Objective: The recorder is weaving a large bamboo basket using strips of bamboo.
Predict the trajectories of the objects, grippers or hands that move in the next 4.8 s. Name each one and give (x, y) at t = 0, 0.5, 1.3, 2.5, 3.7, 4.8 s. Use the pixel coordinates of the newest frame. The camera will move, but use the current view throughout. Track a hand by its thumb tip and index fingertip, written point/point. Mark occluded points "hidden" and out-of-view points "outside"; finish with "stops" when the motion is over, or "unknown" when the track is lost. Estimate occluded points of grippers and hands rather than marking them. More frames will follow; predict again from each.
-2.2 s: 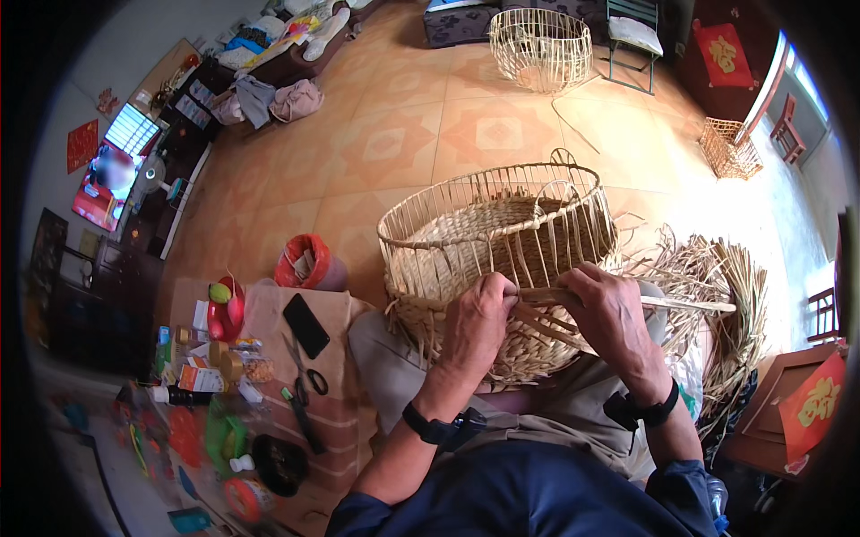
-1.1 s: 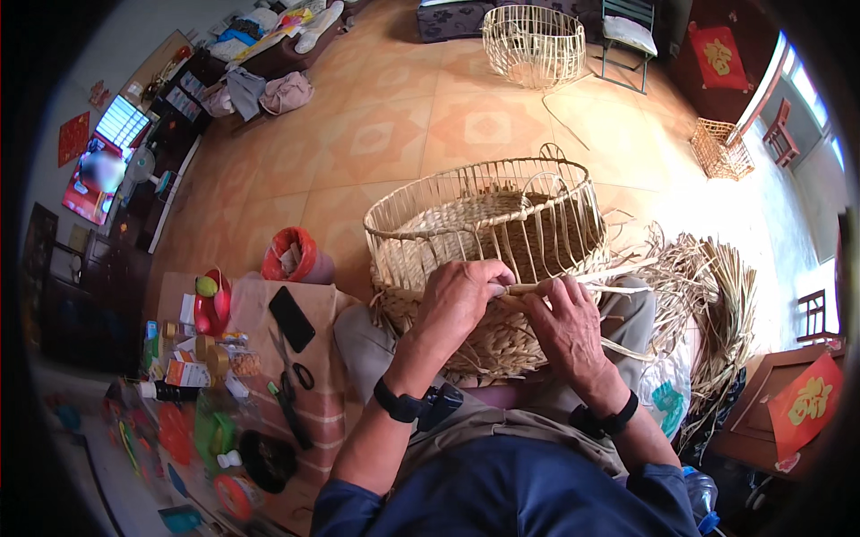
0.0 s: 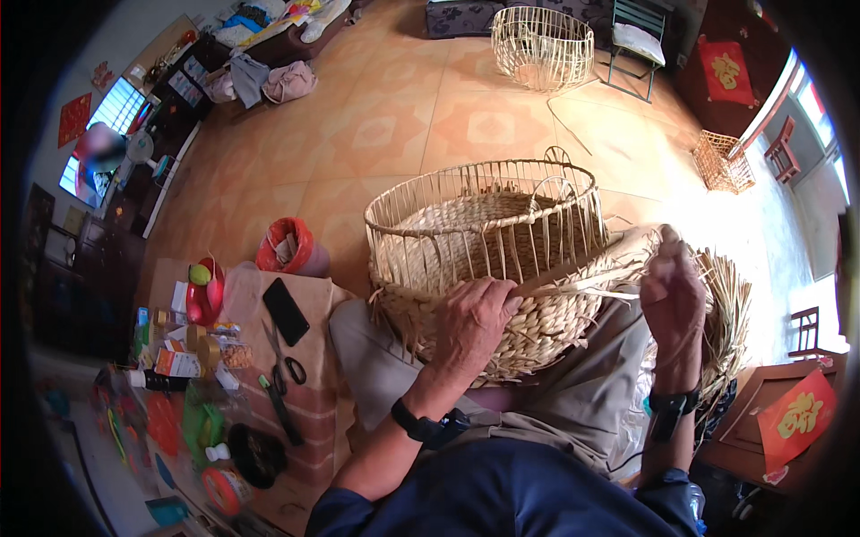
bunch of weaving strips: (578, 273) (576, 263) (567, 302) (525, 316) (564, 267) (541, 260)
right hand: (685, 249)/(665, 230) (524, 270)/(528, 279) (527, 273)/(525, 262) (535, 269)/(524, 256) (616, 259)/(611, 266) (538, 296)/(541, 289)

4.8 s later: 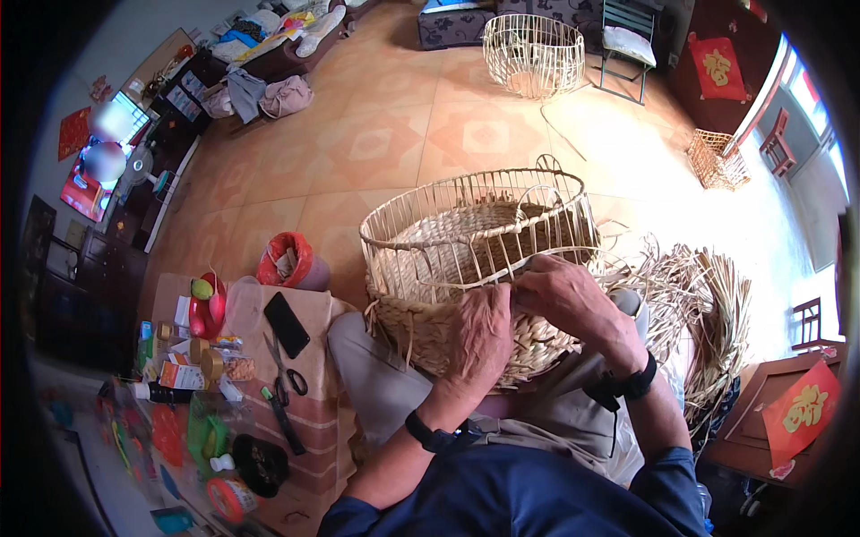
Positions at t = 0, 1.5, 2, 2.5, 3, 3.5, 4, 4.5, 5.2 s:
bunch of weaving strips: (527, 268) (502, 306) (525, 325) (505, 312) (516, 346) (525, 350) (554, 313) (512, 212) (438, 245)
left hand: (504, 308)/(504, 293) (444, 303)/(447, 283) (467, 299)/(475, 286) (464, 308)/(471, 296) (478, 324)/(480, 295) (477, 317)/(478, 296) (478, 306)/(470, 296) (504, 326)/(470, 273) (498, 327)/(486, 297)
right hand: (524, 304)/(527, 298) (516, 320)/(517, 310) (638, 312)/(645, 306) (523, 347)/(528, 340) (549, 398)/(547, 379) (602, 439)/(591, 425) (516, 355)/(518, 333) (466, 246)/(466, 252) (478, 280)/(474, 256)

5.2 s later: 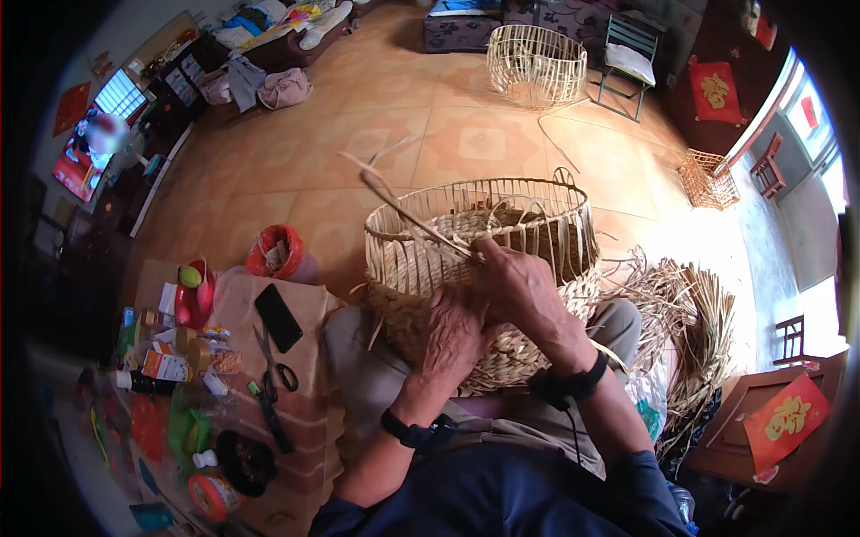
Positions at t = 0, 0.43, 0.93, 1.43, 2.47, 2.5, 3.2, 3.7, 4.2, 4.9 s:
bunch of weaving strips: (450, 242) (484, 270) (520, 283) (487, 284) (540, 334) (546, 328) (535, 326) (519, 330) (550, 277) (542, 293)
left hand: (502, 326)/(493, 296) (502, 326)/(492, 298) (503, 322)/(487, 286) (480, 304)/(496, 287) (481, 294)/(495, 289) (483, 294)/(497, 288) (496, 307)/(496, 292) (497, 297)/(498, 290) (501, 304)/(495, 294) (518, 325)/(503, 277)
right hand: (487, 278)/(485, 255) (514, 310)/(520, 297) (561, 279)/(559, 264) (503, 316)/(527, 319) (606, 354)/(593, 345) (631, 344)/(615, 337) (546, 374)/(554, 347) (521, 384)/(531, 392) (572, 285)/(554, 292) (517, 272)/(515, 261)

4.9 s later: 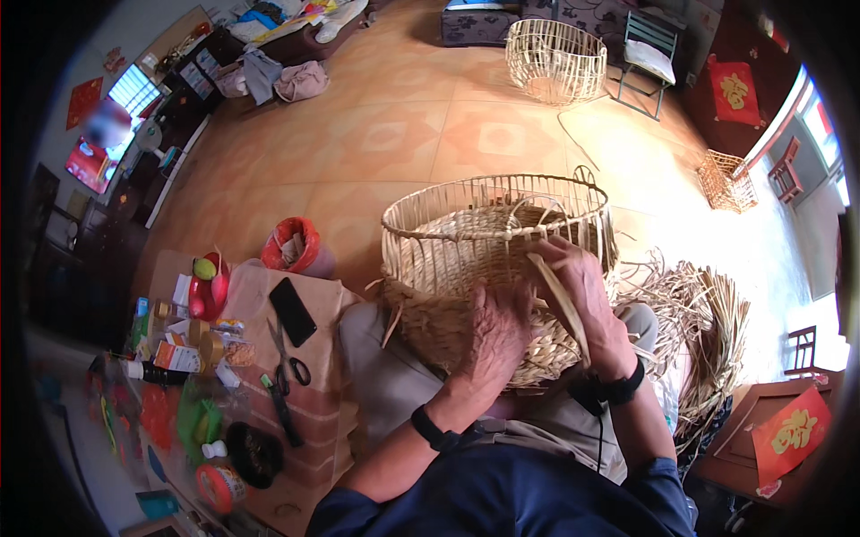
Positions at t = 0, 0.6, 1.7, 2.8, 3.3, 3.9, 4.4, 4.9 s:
large partly woven basket: (497, 278) (496, 283) (523, 276) (525, 271) (530, 270) (528, 274) (505, 275) (497, 280)
bunch of weaving strips: (558, 295) (538, 307) (549, 325) (539, 341) (545, 337) (568, 330) (556, 314) (547, 298)
single dried strip: hidden hidden hidden hidden (611, 383) (737, 360) (558, 289) hidden
left hand: (533, 326)/(519, 277) (518, 323)/(518, 293) (490, 289)/(493, 273) (446, 283)/(447, 286) (451, 283)/(452, 289) (481, 294)/(489, 284) (520, 298)/(519, 284) (521, 286)/(527, 276)
right hand: (533, 273)/(531, 262) (533, 283)/(528, 267) (635, 304)/(619, 312) (575, 411)/(576, 407) (604, 403)/(606, 395) (767, 367)/(769, 355) (573, 299)/(577, 293) (542, 295)/(552, 291)

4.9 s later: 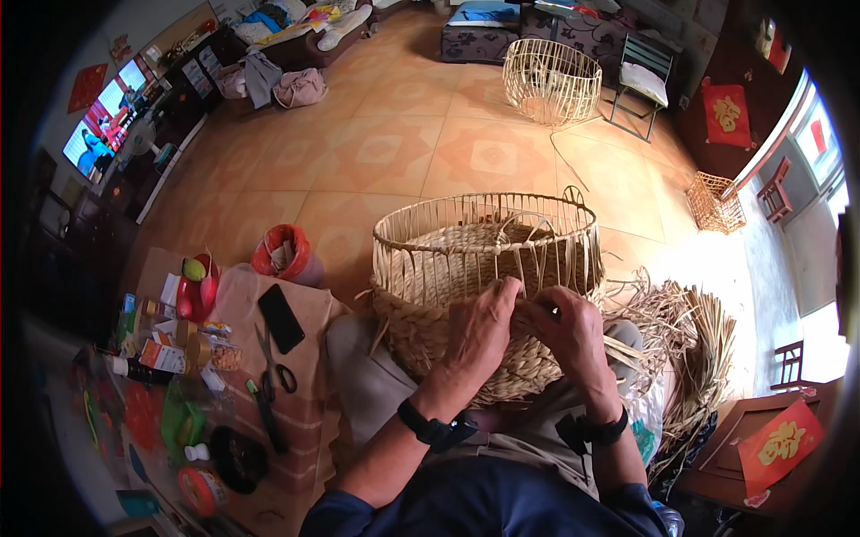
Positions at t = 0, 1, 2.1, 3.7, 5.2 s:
bunch of weaving strips: (535, 314) (548, 318) (553, 297) (510, 250) (531, 297)
left hand: (510, 302)/(515, 292) (516, 306)/(524, 295) (530, 324)/(522, 304) (537, 341)/(528, 306) (517, 347)/(527, 304)
right hand: (530, 311)/(539, 308) (537, 349)/(549, 333) (586, 281)/(591, 272) (524, 276)/(529, 278) (546, 318)/(558, 317)

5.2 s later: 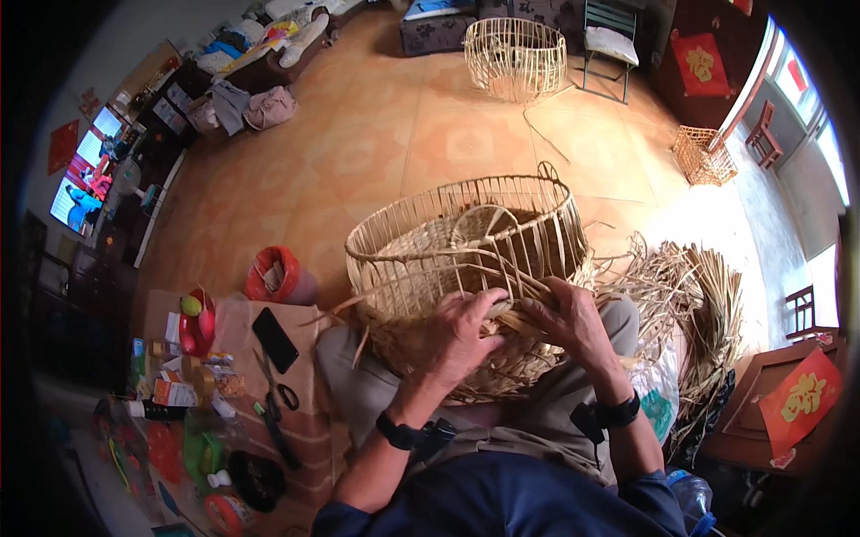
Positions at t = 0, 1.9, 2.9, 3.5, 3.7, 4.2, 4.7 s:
large partly woven basket: (470, 282) (463, 290) (452, 293) (455, 290) (465, 288) (458, 288) (457, 288)
bunch of weaving strips: (508, 285) (554, 322) (515, 311) (524, 249) (529, 311) (516, 307) (518, 286)
left hand: (501, 338)/(503, 293) (493, 299)/(497, 287) (481, 297)/(480, 288) (471, 302)/(480, 287) (481, 299)/(498, 283) (478, 310)/(490, 288) (477, 309)/(486, 284)
right hand: (526, 305)/(540, 301) (648, 293)/(653, 271) (508, 263)/(516, 256) (513, 285)/(507, 258) (509, 296)/(501, 269) (509, 289)/(515, 285) (518, 318)/(522, 316)

